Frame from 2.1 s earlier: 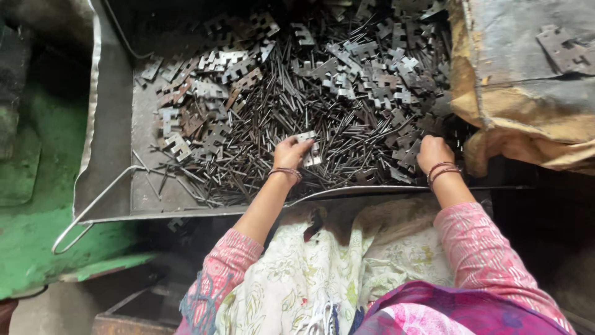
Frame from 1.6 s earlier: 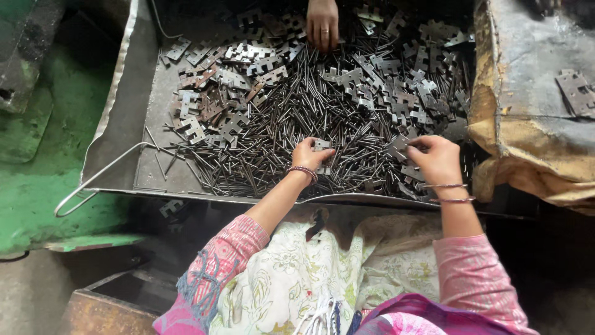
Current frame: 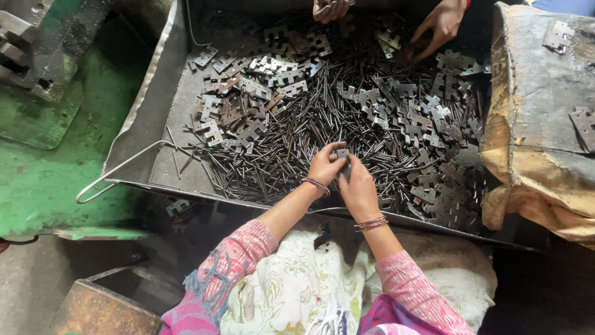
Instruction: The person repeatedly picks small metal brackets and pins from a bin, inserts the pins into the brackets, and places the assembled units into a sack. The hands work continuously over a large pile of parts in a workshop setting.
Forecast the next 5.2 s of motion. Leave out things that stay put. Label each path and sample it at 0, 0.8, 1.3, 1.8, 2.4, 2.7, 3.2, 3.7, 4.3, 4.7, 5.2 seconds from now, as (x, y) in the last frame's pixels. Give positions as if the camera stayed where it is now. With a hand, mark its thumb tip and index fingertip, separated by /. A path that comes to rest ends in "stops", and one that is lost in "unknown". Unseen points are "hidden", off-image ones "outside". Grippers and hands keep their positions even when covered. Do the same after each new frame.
notched steel hinge plate: (341, 160) (557, 117) (536, 120) (548, 129) (558, 130) (558, 130) (558, 130) hidden hidden hidden hidden
dark notched hinge plate: (346, 167) (560, 116) (542, 120) (568, 126) (574, 123) (574, 123) (574, 123) hidden hidden hidden hidden
notched steel hinge plate: hidden hidden (285, 125) (304, 149) (311, 142) (338, 143) (341, 145) (340, 150) (332, 162) (333, 159) (335, 147)
dark notched hinge plate: hidden hidden hidden hidden hidden hidden hidden hidden (430, 173) (382, 155) (341, 145)
left hand: (345, 160)/(346, 145) (253, 131)/(251, 125) (290, 134)/(291, 127) (307, 155)/(308, 149) (311, 142)/(318, 136) (335, 145)/(334, 144) (337, 143)/(337, 143) (338, 149)/(339, 141) (338, 159)/(337, 157) (335, 157)/(339, 152) (333, 151)/(342, 147)
right hand: (343, 174)/(352, 153) (553, 131)/(552, 119) (541, 137)/(546, 126) (552, 144)/(556, 135) (362, 181)/(359, 170) (385, 200)/(381, 187) (434, 191)/(431, 177) (427, 190)/(424, 175) (432, 188)/(430, 172) (382, 159)/(386, 151) (335, 161)/(337, 146)

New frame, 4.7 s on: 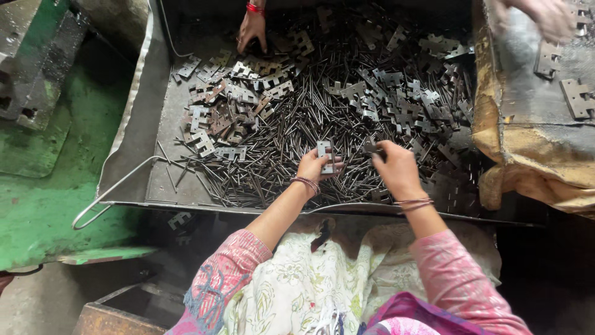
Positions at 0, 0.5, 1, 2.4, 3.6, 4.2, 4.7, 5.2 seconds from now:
notched steel hinge plate: (325, 157) (326, 145) (329, 140) hidden hidden hidden hidden hidden
dark notched hinge plate: (374, 149) (331, 143) (332, 140) hidden hidden hidden hidden hidden
notched steel hinge plate: hidden hidden hidden (304, 151) (292, 151) (317, 154) (343, 170) (326, 163)
left hand: (327, 155)/(331, 150) (325, 149)/(333, 144) (327, 149)/(335, 143) (303, 154)/(305, 149) (278, 155)/(289, 142) (311, 154)/(317, 154) (334, 169)/(336, 166) (328, 172)/(327, 165)
right hand: (374, 154)/(377, 144) (327, 160)/(327, 145) (331, 159)/(337, 136) (469, 114)/(470, 108) (363, 187)/(361, 179) (361, 187)/(361, 181) (360, 187)/(360, 180) (362, 182)/(362, 177)

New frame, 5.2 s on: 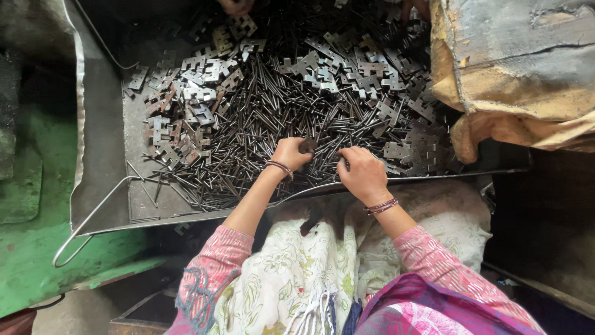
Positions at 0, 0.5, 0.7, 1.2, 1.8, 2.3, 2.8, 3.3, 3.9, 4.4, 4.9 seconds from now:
notched steel hinge plate: (307, 146) (304, 145) (295, 132) (296, 129) (299, 137) (302, 137) (303, 137) (304, 135) (297, 128) (311, 116) (389, 86)
notched steel hinge plate: hidden hidden hidden hidden (395, 149) (398, 143) (387, 140) (304, 118) (304, 133) (318, 120) (396, 88)
left hand: (310, 155)/(308, 148) (305, 148)/(304, 142) (293, 141)/(299, 126) (295, 139)/(283, 118) (300, 143)/(299, 126) (301, 144)/(301, 126) (300, 141)/(299, 125) (300, 140)/(303, 126) (300, 137)/(302, 126) (296, 139)/(296, 121) (198, 127)/(194, 127)
right hand: (340, 159)/(340, 154) (331, 142)/(327, 138) (341, 140)/(340, 140) (309, 140)/(308, 128) (400, 154)/(403, 148) (405, 153)/(409, 138) (388, 149)/(398, 140) (309, 126)/(309, 120) (299, 148)/(298, 131) (312, 131)/(314, 117) unknown

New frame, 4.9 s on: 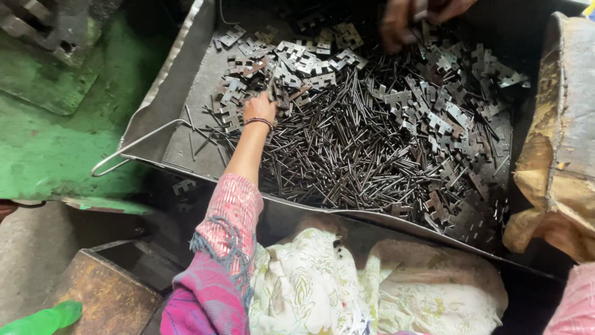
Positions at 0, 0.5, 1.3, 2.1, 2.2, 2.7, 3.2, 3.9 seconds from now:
notched steel hinge plate: (479, 159) outside outside hidden hidden hidden hidden hidden
notched steel hinge plate: (486, 164) outside outside hidden hidden hidden hidden hidden
notched steel hinge plate: (271, 90) (317, 99) (340, 127) (363, 166) (364, 166) (364, 164) stops
dark notched hinge plate: hidden hidden (483, 214) (445, 188) (438, 185) (396, 173) (383, 160) (419, 188)
left hand: (270, 102)/(265, 100) (306, 105)/(320, 93) (331, 134)/(338, 129) (367, 163)/(368, 157) (369, 164)/(367, 157) (366, 162)/(366, 152) (369, 161)/(371, 158) (371, 159)/(368, 153)

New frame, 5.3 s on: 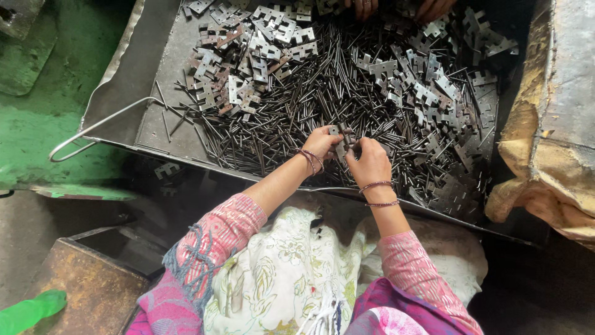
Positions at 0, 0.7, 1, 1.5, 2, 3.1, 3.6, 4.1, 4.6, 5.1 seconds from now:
notched steel hinge plate: (338, 140) (335, 140) (335, 141) (336, 142) (336, 137) (524, 118) (563, 122) outside outside outside
dark notched hinge plate: (354, 149) (373, 148) (367, 157) (377, 149) (338, 136) (529, 122) (577, 130) outside outside outside
notched steel hinge plate: hidden hidden hidden hidden hidden hidden hidden (280, 95) (373, 139) (376, 154)
left hand: (341, 136)/(348, 131) (338, 133)/(340, 129) (338, 131)/(341, 130) (336, 129)/(341, 128) (333, 124)/(345, 125) (273, 101)/(279, 91) (251, 97)/(252, 95) (279, 99)/(279, 97) (367, 150)/(366, 149) (367, 154)/(370, 152)
right hand: (350, 150)/(358, 150) (372, 163)/(384, 149) (365, 170)/(378, 153) (386, 151)/(388, 148) (341, 153)/(343, 140) (509, 130)/(519, 109) unknown

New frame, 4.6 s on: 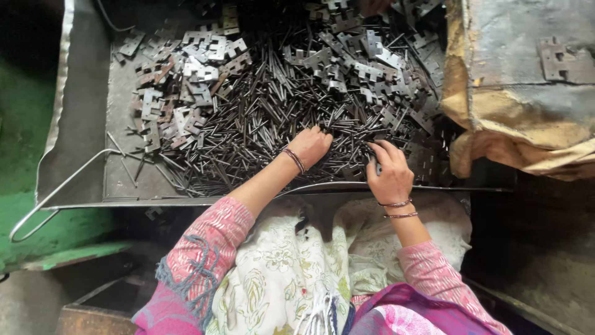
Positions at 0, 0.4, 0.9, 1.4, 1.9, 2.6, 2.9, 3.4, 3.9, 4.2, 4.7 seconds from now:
notched steel hinge plate: (324, 133) (333, 146) (318, 137) (294, 143) (298, 141) (296, 138) (296, 139) (299, 133) stops
dark notched hinge plate: hidden hidden hidden hidden (370, 123) (346, 142) (336, 143) (305, 137) stops
left hand: (322, 145)/(321, 144) (324, 148)/(326, 145) (316, 144)/(315, 137) (305, 138)/(297, 129) (304, 135)/(300, 122) (306, 139)/(299, 123) (305, 135)/(299, 122) (293, 122)/(299, 117) (301, 126)/(303, 112) (304, 128)/(305, 110) (303, 132)/(304, 113)
right hand: (373, 158)/(372, 142) (374, 159)/(374, 144) (373, 157)/(373, 146) (428, 137)/(430, 130) (370, 130)/(371, 119) (343, 148)/(344, 137) (339, 155)/(343, 143) (302, 149)/(311, 136) (300, 150)/(304, 126) (303, 147)/(307, 123) (300, 146)/(310, 126)

